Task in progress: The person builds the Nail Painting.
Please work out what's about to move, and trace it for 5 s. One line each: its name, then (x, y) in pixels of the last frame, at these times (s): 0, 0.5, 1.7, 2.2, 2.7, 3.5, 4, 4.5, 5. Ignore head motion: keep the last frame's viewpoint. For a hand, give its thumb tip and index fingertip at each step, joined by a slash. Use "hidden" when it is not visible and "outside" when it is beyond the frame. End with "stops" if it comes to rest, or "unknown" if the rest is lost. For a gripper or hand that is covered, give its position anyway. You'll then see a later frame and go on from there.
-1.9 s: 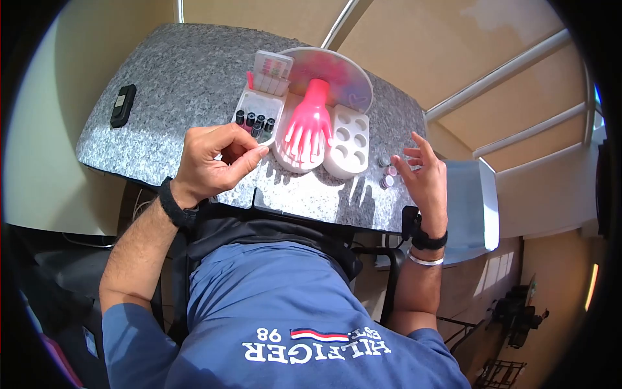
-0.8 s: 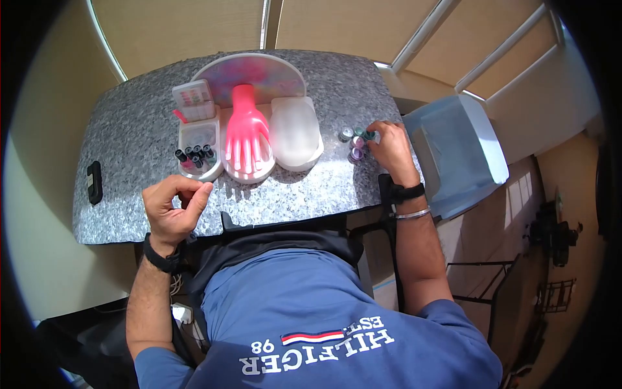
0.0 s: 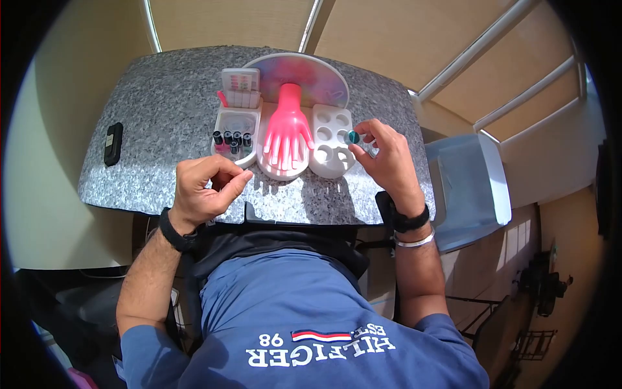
teal glitter pot: (353, 137) (322, 132) stops
green glitter pot: hidden hidden (385, 151) (390, 149) (348, 136) stops
purple glitter pot: (382, 173) (382, 173) (382, 173) (382, 173) (382, 173) (382, 173) (382, 173) (383, 172) (346, 129)
right hand: (352, 149)/(359, 132) (327, 141)/(328, 135) (391, 158)/(384, 144) (392, 155)/(387, 142) (350, 145)/(351, 136) (384, 146)/(381, 136) (387, 161)/(393, 154) (378, 175)/(387, 167) (346, 137)/(350, 124)

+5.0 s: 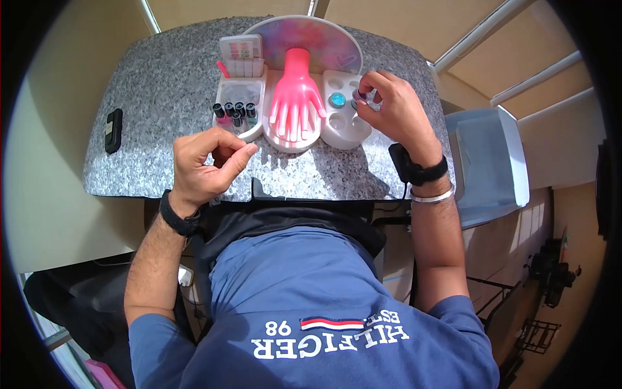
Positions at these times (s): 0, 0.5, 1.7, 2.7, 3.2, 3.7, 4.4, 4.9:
purple glitter pot: (360, 95) (336, 83) (341, 84) stops
pink glitter pot: hidden hidden hidden (385, 84) hidden hidden hidden (361, 89)
silver glitter pot: (391, 122) (391, 122) (391, 122) (391, 122) (391, 122) (391, 122) (393, 124) (388, 96)
left hand: (251, 148)/(240, 152) (251, 146)/(240, 150) (423, 162)/(435, 152) (380, 92)/(392, 84) (359, 85)/(364, 89) (360, 85)/(363, 87) (385, 131)/(398, 124) (381, 105)/(398, 96)
right hand: (360, 104)/(364, 91) (344, 85)/(340, 82) (359, 226)/(369, 219) (356, 230)/(364, 223) (355, 228)/(365, 221) (357, 229)/(366, 221) (364, 224)/(370, 214) (365, 225)/(369, 211)

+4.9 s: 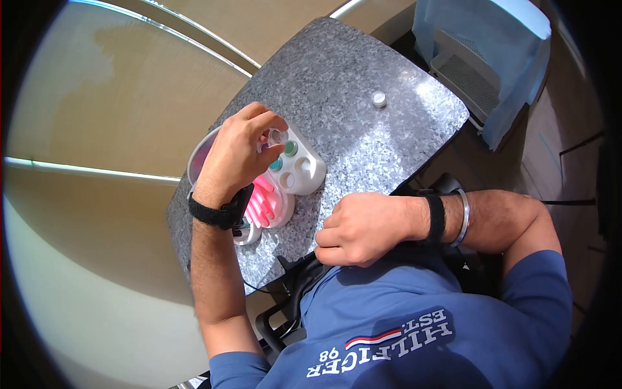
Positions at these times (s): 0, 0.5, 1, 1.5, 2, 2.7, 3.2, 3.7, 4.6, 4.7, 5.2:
silver glitter pot: (275, 139) (282, 174) hidden hidden hidden hidden hidden (288, 180) stops
left hand: (281, 150)/(283, 128) (282, 184)/(284, 168) (283, 184)/(287, 174) (377, 118)/(384, 101) (369, 128)/(377, 116) (301, 172)/(298, 168) (319, 193)/(313, 172) (313, 284)/(311, 266) (328, 276)/(319, 273) stops
right hand: (343, 257)/(334, 247) (344, 256)/(336, 246) (342, 258)/(334, 249) (341, 264)/(333, 258) (342, 263)/(328, 259) (340, 260)/(325, 259) (338, 256)/(323, 256) (331, 251)/(323, 255) (330, 269)/(320, 271) (331, 274)/(323, 275) (329, 275)/(322, 274)

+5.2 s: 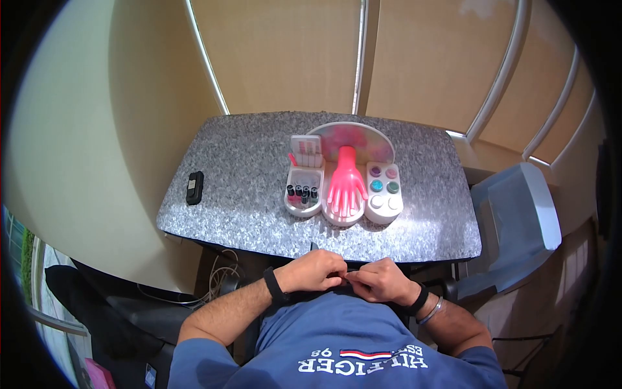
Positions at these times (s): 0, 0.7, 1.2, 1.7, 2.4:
left hand: (340, 283)/(339, 276) (340, 283)/(338, 276) (339, 281)/(339, 275) (305, 221)/(296, 218) (206, 190)/(195, 172)

